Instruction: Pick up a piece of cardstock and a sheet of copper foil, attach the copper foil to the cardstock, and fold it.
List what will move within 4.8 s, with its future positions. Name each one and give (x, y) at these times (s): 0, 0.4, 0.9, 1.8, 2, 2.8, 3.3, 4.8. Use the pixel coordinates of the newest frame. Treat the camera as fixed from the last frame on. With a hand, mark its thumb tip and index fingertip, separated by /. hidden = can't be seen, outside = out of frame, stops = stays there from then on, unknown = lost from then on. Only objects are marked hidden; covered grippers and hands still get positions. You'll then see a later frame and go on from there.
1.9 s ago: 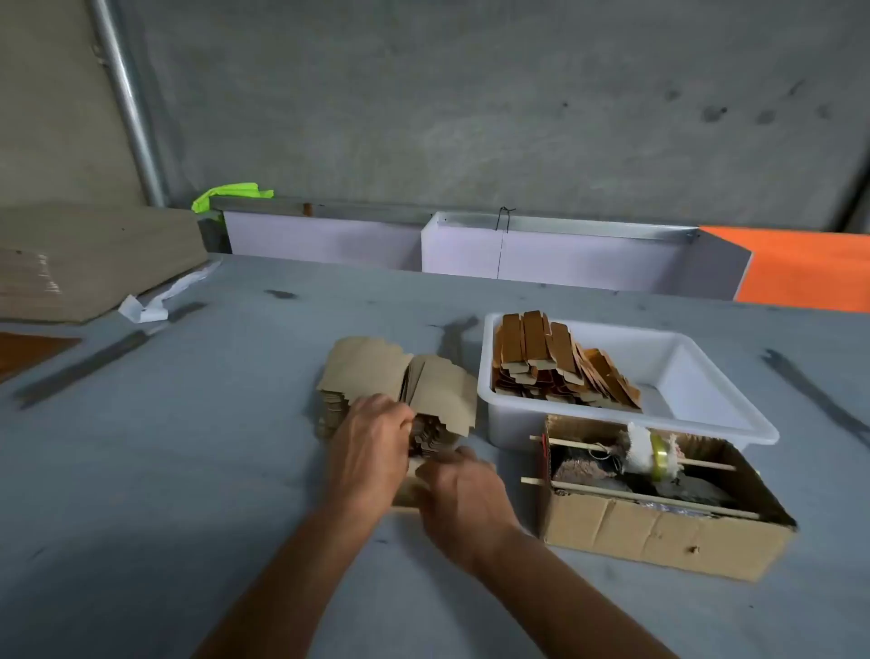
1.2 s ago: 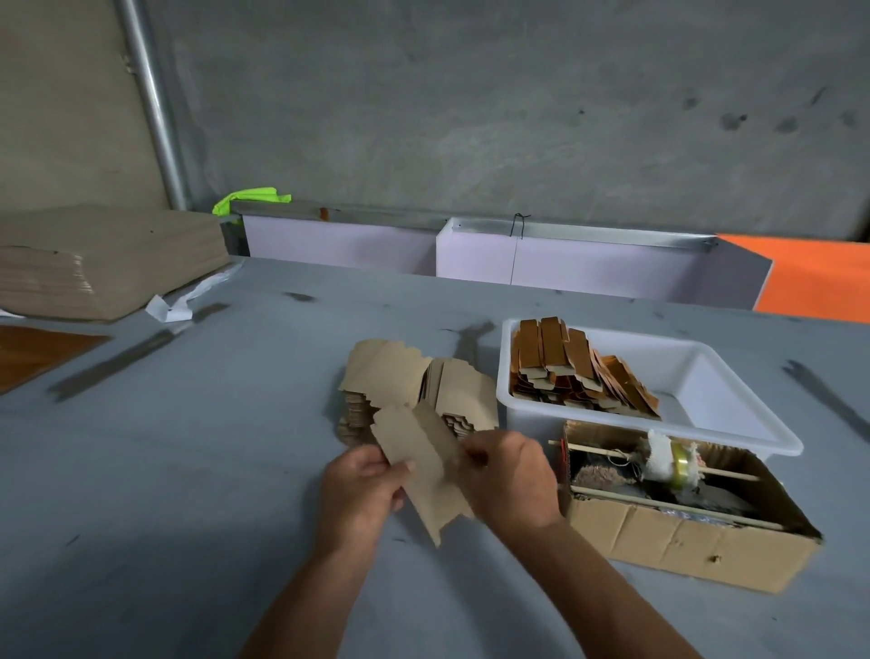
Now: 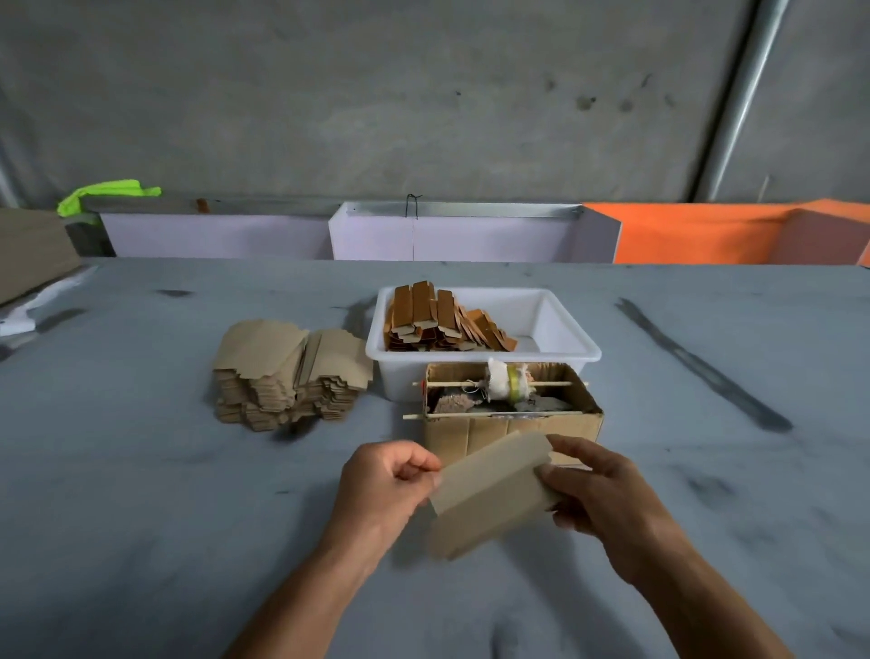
copper-faced cardstock blank: (491, 492) (484, 537) (488, 528) (491, 525) (491, 523) (488, 530) (486, 533) (519, 450)
left hand: (439, 477)/(446, 474) (436, 505)/(441, 504) (498, 583)/(475, 552) (465, 534)/(461, 500) (472, 526)/(484, 455) (470, 520)/(483, 501) (493, 572)/(483, 507) (465, 458)/(442, 448)
right hand: (537, 469)/(530, 441) (549, 577)/(525, 550) (526, 548)/(517, 552) (514, 540)/(504, 504) (510, 539)/(500, 462) (519, 544)/(499, 500) (525, 544)/(513, 541) (555, 479)/(547, 492)

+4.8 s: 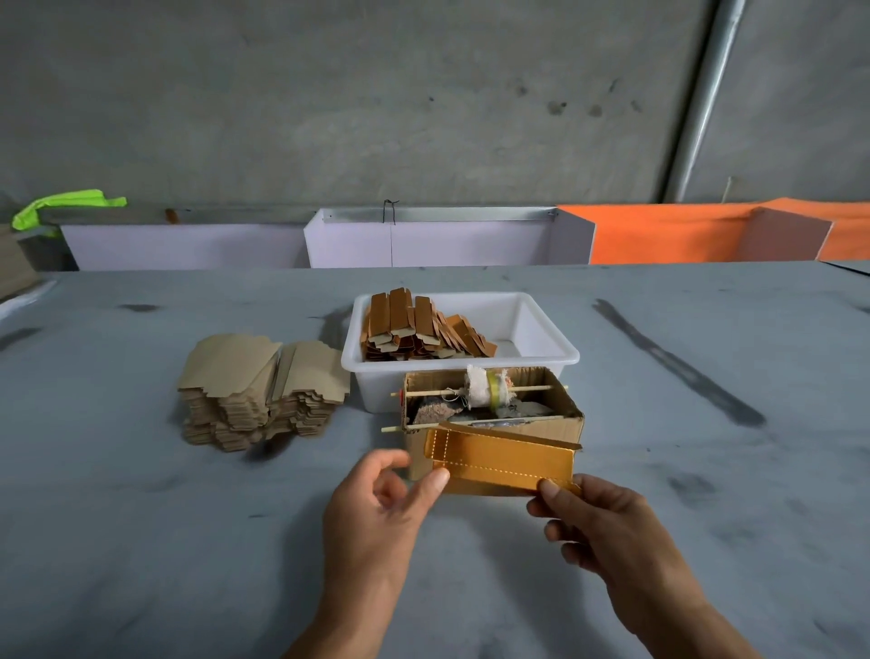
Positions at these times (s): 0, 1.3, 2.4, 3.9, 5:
copper-faced cardstock blank: (500, 459) (501, 545) (480, 563) (498, 525) (465, 461)
left hand: (444, 471)/(420, 462) (428, 585)/(449, 563) (486, 554)/(487, 529) (462, 537)/(454, 501) (464, 470)/(455, 467)
right hand: (537, 487)/(530, 501) (542, 544)/(542, 545) (526, 539)/(521, 508) (508, 546)/(519, 530) (545, 433)/(542, 430)

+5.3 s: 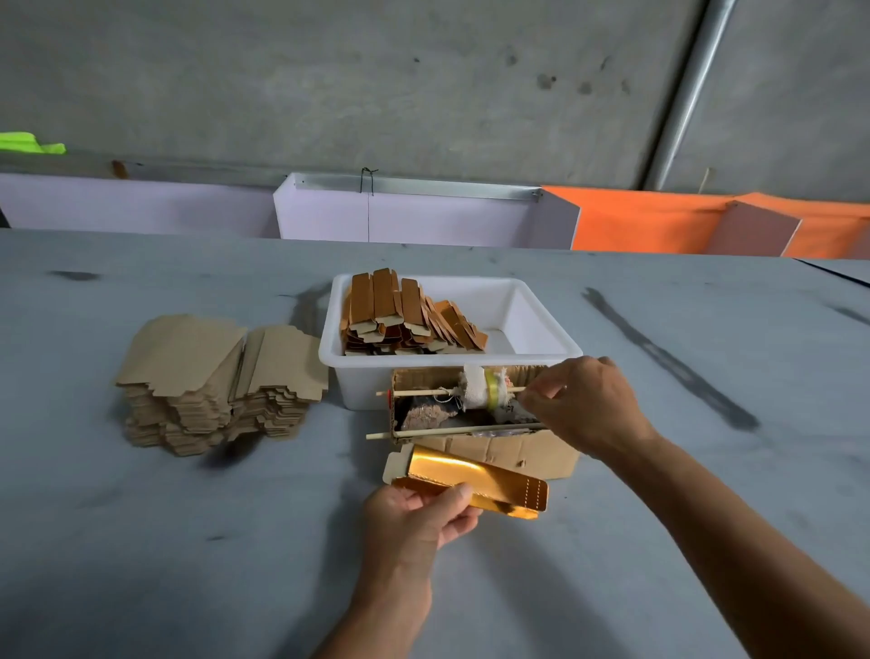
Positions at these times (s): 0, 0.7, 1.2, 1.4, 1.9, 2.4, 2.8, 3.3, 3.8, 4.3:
right hand: (521, 383)/(521, 378) (481, 416)/(509, 401) (487, 421)/(508, 397) (491, 422)/(509, 394) (494, 415)/(502, 410) (501, 408)/(512, 407) (509, 418)/(514, 422) (503, 419)/(500, 441) (507, 436)/(507, 473) (510, 440)/(505, 470)

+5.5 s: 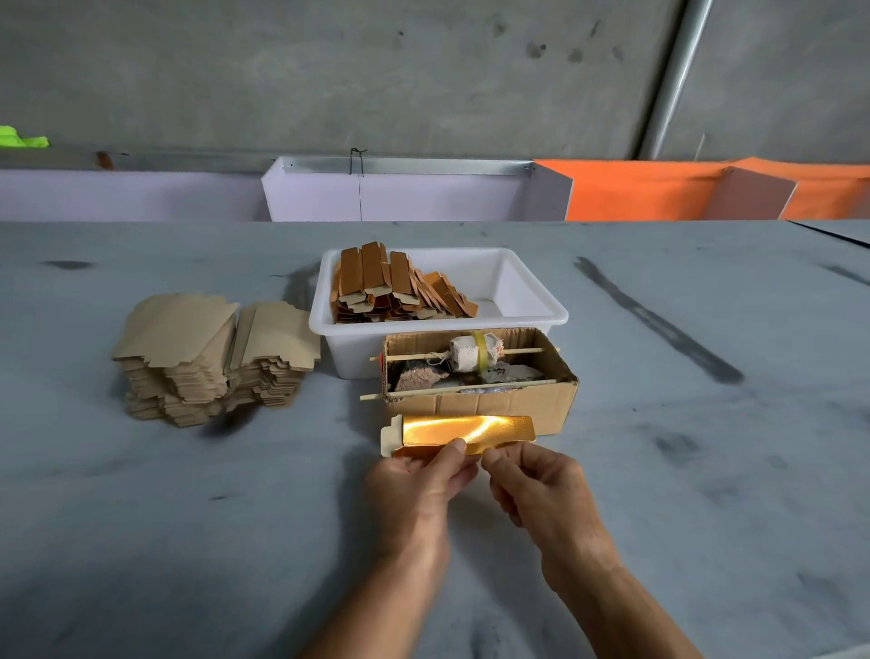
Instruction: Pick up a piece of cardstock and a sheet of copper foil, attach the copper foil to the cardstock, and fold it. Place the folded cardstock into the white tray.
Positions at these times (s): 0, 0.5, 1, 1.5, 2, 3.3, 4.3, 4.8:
copper-faced cardstock blank: (459, 435) (456, 442) (454, 445) (453, 447) (448, 439) (458, 446) (443, 345) (445, 263)
left hand: (464, 445)/(459, 444) (461, 455)/(458, 451) (456, 456)/(452, 444) (465, 453)/(453, 443) (452, 443)/(434, 434) (457, 447)/(448, 448) (411, 366)/(414, 372) (393, 290)/(398, 280)
right hand: (484, 449)/(494, 488) (468, 455)/(476, 492) (460, 457)/(472, 498) (458, 460)/(467, 495) (448, 465)/(442, 485) (460, 458)/(471, 489) (440, 355)/(436, 358) (456, 277)/(450, 268)

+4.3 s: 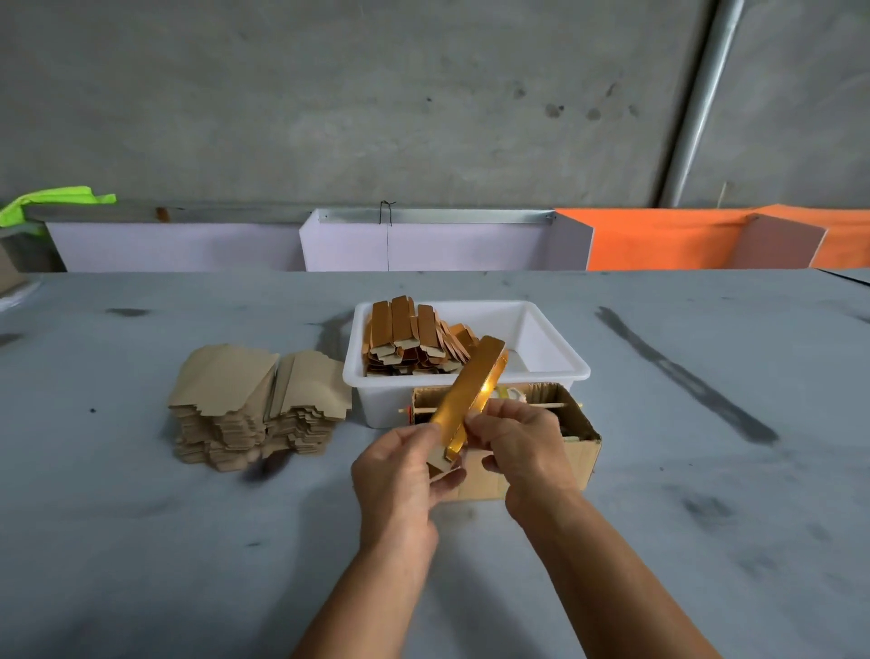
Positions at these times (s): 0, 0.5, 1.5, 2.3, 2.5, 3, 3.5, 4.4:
copper-faced cardstock blank: (468, 401) (470, 319) (497, 349) stops
copper-faced cardstock blank: hidden hidden (300, 372) (295, 374) (292, 374) (302, 373) (420, 465) (485, 563)
left hand: (438, 422)/(441, 428) (421, 347)/(426, 337) (303, 413)/(297, 395) (276, 442)/(270, 426) (277, 444)/(270, 428) (277, 419)/(256, 408) (363, 432)/(354, 419) (461, 606)/(454, 608)
right hand: (466, 411)/(462, 414) (480, 333)/(475, 324) (287, 387)/(302, 369) (305, 448)/(303, 436) (322, 427)/(311, 423) (328, 357)/(328, 360) (458, 435)/(456, 429) (525, 600)/(527, 602)

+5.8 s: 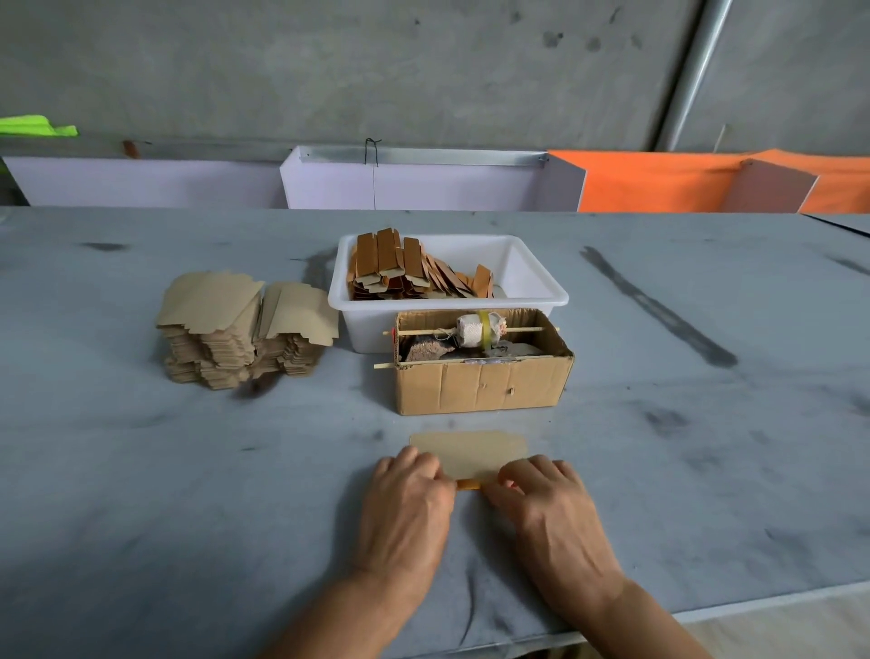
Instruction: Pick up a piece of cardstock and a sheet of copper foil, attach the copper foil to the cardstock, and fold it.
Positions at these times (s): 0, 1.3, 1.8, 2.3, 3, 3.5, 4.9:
copper-faced cardstock blank: (468, 461) (465, 476) (458, 477) (458, 483) (453, 479) stops
left hand: (443, 500)/(443, 526) (451, 429)/(445, 405) (443, 443)/(434, 440) (439, 450)/(431, 443) (423, 438)/(439, 434) (443, 430)/(454, 430) (395, 451)/(439, 444)
right hand: (512, 501)/(500, 510) (482, 439)/(467, 432) (477, 448)/(468, 437) (478, 447)/(462, 423) (475, 429)/(459, 429) (484, 455)/(484, 461) (496, 453)/(478, 464)

